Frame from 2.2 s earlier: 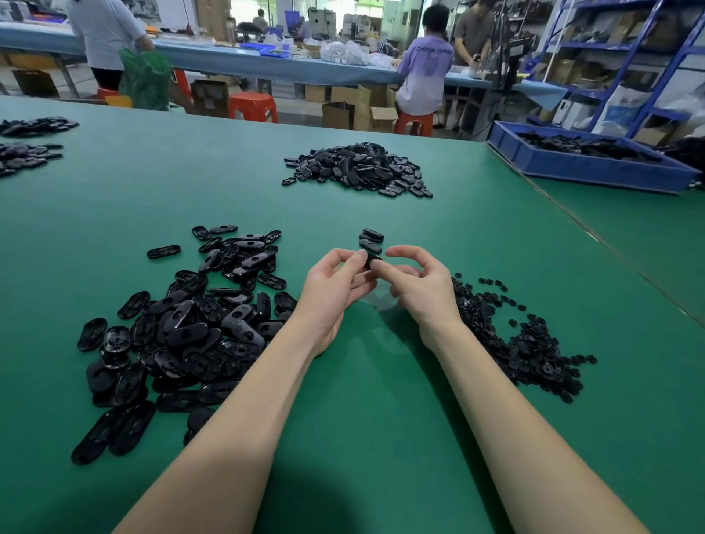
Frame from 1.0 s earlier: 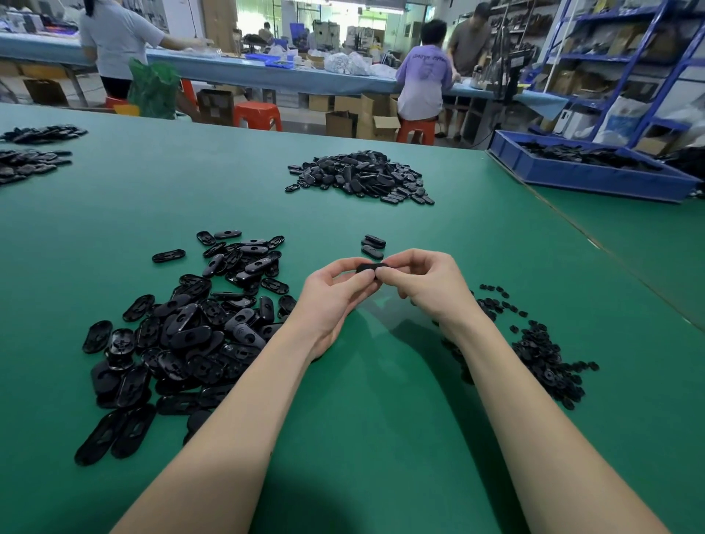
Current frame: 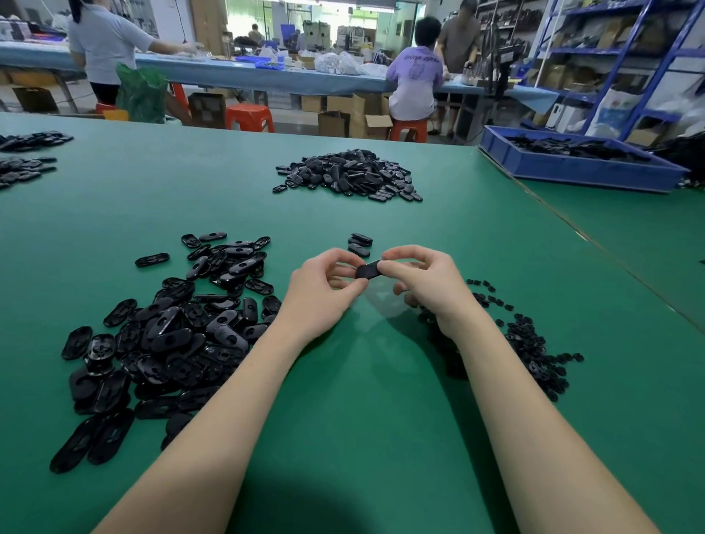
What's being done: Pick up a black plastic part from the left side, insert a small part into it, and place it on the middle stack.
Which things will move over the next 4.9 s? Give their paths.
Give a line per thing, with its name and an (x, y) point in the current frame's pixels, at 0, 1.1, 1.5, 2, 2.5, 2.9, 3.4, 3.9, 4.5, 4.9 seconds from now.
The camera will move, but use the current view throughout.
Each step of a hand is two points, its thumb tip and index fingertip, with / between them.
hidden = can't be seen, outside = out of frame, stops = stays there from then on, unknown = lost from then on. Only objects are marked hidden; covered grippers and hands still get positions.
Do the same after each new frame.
black oval plastic part: (369, 270) (356, 246) stops
black oval plastic part: (271, 306) (271, 306) (271, 306) (279, 305) (362, 272) (373, 277) (363, 279) (361, 271) (364, 267) (365, 264)
small black plastic insert: hidden hidden hidden hidden hidden hidden (409, 295) (379, 264) stops
left hand: (363, 281)/(363, 269) (326, 260)/(334, 261) (262, 279)/(285, 286) (273, 297)/(279, 295) (352, 272)/(354, 267) (373, 291)/(370, 271) (364, 284)/(360, 272) (358, 278)/(358, 256) (362, 277)/(363, 256) (364, 278)/(362, 256)
right hand: (380, 263)/(382, 260) (363, 285)/(362, 286) (334, 297)/(336, 299) (335, 297)/(335, 301) (366, 281)/(368, 274) (388, 268)/(382, 260) (409, 294)/(408, 292) (379, 265)/(381, 265) (384, 264)/(382, 261) (376, 266)/(378, 264)

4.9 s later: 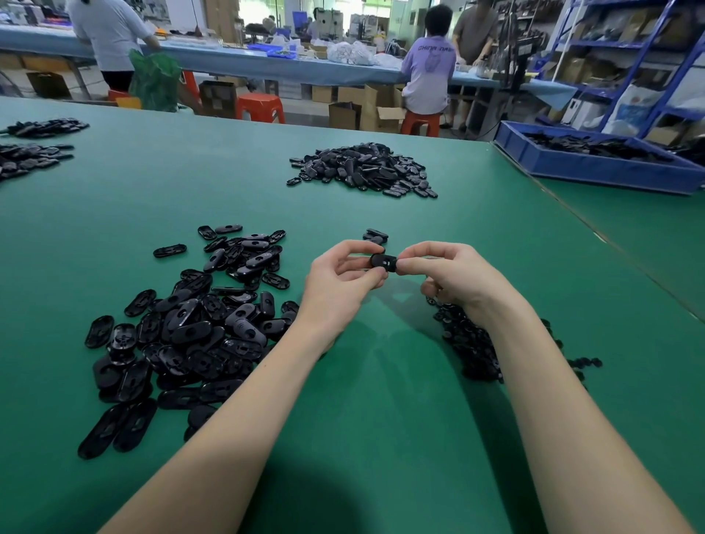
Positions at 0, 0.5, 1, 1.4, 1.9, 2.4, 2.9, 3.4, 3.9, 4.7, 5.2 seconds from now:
black oval plastic part: (384, 262) (379, 262) (380, 263) (381, 259) (383, 260) (382, 266) (375, 270) (377, 271) (386, 273) (371, 237) (370, 239)
left hand: (383, 276)/(381, 254) (383, 275)/(371, 259) (387, 271)/(376, 247) (373, 260)/(369, 253) (381, 266)/(374, 263) (383, 275)/(387, 259) (378, 277)/(375, 265) (377, 278)/(374, 269) (377, 284)/(378, 272) (379, 233)/(367, 232) (340, 272)/(343, 276)
right hand: (395, 264)/(397, 262) (397, 265)/(399, 260) (391, 264)/(394, 262) (390, 264)/(394, 265) (391, 262)/(394, 262) (384, 272)/(394, 271) (383, 270)/(392, 270) (383, 276)/(395, 277) (401, 256)/(404, 261) (401, 271)/(400, 276) (376, 290)/(378, 294)

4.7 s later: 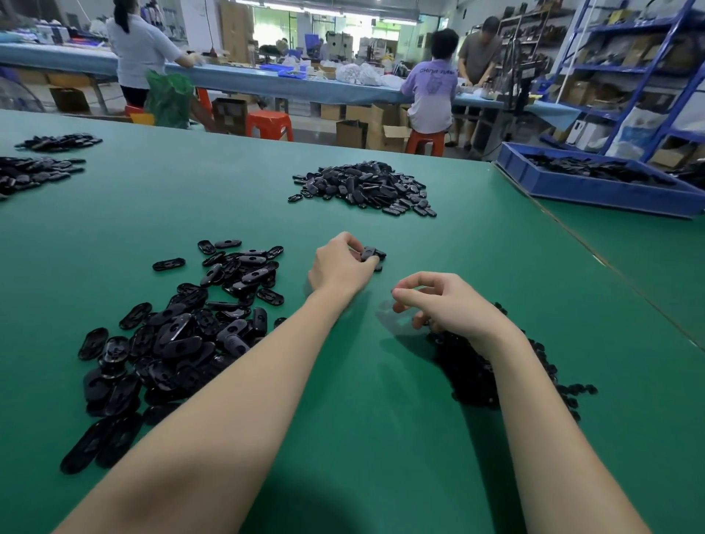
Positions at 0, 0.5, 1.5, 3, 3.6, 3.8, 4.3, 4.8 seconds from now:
black oval plastic part: (280, 323) (288, 316) (305, 304) (365, 297) (368, 297) stops
small black plastic insert: hidden hidden hidden (423, 311) (405, 304) (387, 296) (385, 296) (381, 292)
left hand: (375, 252)/(363, 250) (333, 290)/(336, 295) (314, 280)/(317, 282) (353, 305)/(357, 289) (357, 308)/(359, 291) (361, 309)/(361, 289) stops
right hand: (395, 290)/(394, 295) (370, 308)/(371, 313) (366, 312)/(368, 318) (426, 312)/(430, 312) (408, 297)/(406, 305) (391, 295)/(386, 296) (387, 296)/(384, 294) (386, 290)/(382, 291)

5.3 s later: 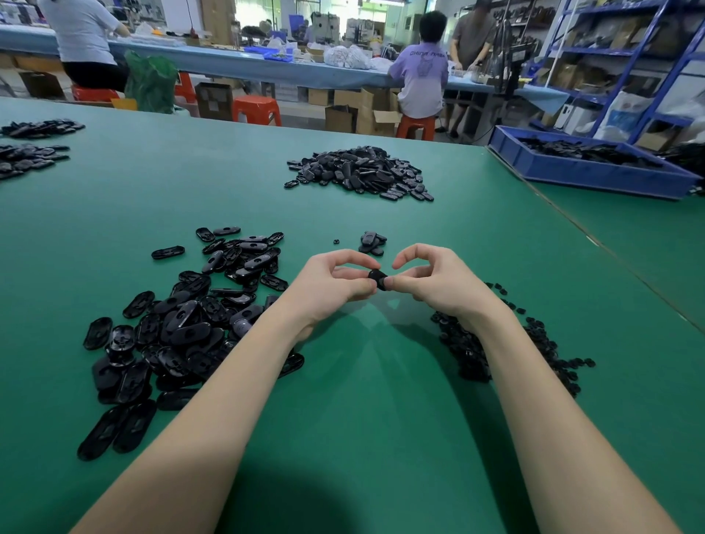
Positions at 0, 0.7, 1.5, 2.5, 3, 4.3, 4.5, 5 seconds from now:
black oval plastic part: (379, 279) (376, 275) (378, 278) (376, 238) (388, 243) stops
black oval plastic part: (297, 309) (297, 309) (297, 309) (297, 309) (297, 309) (395, 290) (394, 290) (388, 289)
left hand: (373, 288)/(378, 270) (373, 279)/(370, 269) (380, 282)/(374, 272) (379, 231)/(365, 226) (356, 247)/(353, 254) (393, 298)/(397, 282) (392, 297)/(395, 279) (387, 294)/(389, 279)
right hand: (381, 278)/(395, 268) (377, 271)/(383, 277) (384, 284)/(394, 285) (393, 268)/(389, 272) (376, 282)/(375, 286) (447, 276)/(445, 278) (429, 282)/(431, 278) (434, 273)/(428, 278)

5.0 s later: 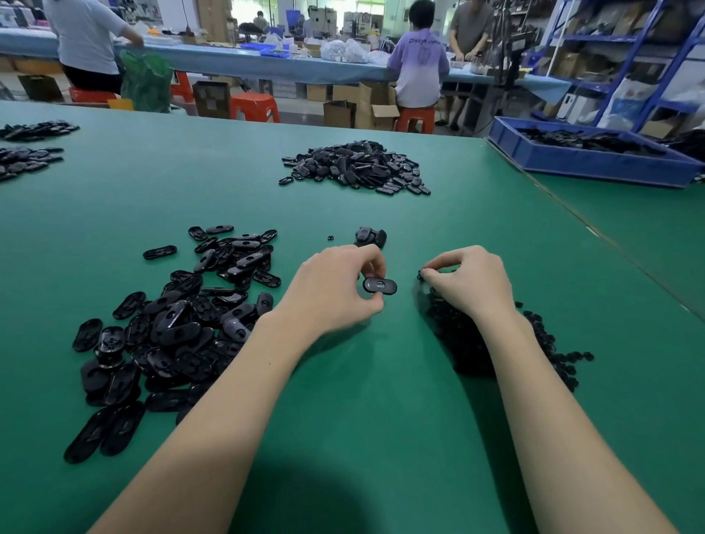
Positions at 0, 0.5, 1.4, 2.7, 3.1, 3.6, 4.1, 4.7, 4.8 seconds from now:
black oval plastic part: (380, 285) (379, 282) (374, 272) (378, 264) (375, 263) (377, 265) (371, 260) (372, 235) (369, 234)
small black plastic insert: (421, 273) (421, 273) (390, 269) hidden hidden hidden hidden hidden hidden
left hand: (379, 291)/(381, 275) (374, 291)/(383, 277) (371, 282)/(377, 267) (380, 269)/(382, 261) (378, 271)/(376, 260) (377, 272)/(377, 262) (367, 270)/(363, 262) (371, 229)/(365, 226) (373, 230)/(365, 224)
right hand: (429, 268)/(423, 273) (429, 271)/(427, 276) (394, 272)/(393, 269) (380, 266)/(394, 267) (382, 268)/(390, 267) (381, 271)/(392, 269) (386, 257)/(394, 262) (388, 259)/(390, 267) (388, 259)/(388, 269)

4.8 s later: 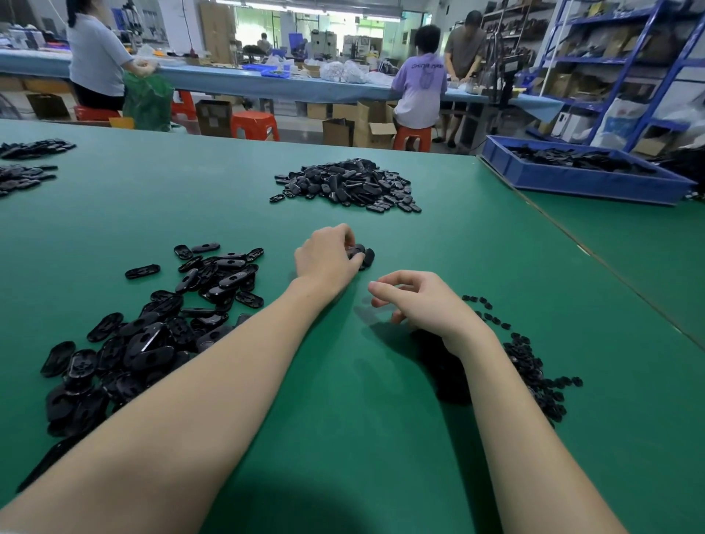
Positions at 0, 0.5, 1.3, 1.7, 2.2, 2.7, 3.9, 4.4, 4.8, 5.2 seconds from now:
black oval plastic part: (249, 298) (249, 298) (248, 297) (258, 291) (358, 286) (354, 298) (351, 285) (355, 284) (354, 285) (350, 287)
small black plastic insert: hidden hidden hidden hidden hidden (403, 299) (360, 285) (362, 286) hidden hidden
left hand: (360, 249)/(352, 243) (350, 294)/(353, 292) (240, 303)/(261, 292) (259, 290)/(263, 288) (358, 284)/(358, 276) (352, 312)/(360, 285) (353, 290)/(347, 277) (353, 292)/(349, 277) (353, 296)/(349, 280) (351, 300)/(356, 284)
right hand: (371, 280)/(372, 290) (354, 296)/(359, 300) (312, 319)/(315, 326) (314, 319)/(317, 326) (387, 288)/(384, 296) (409, 299)/(403, 291) (363, 288)/(363, 285) (363, 286)/(369, 283) (359, 285)/(368, 283) (353, 289)/(364, 294)

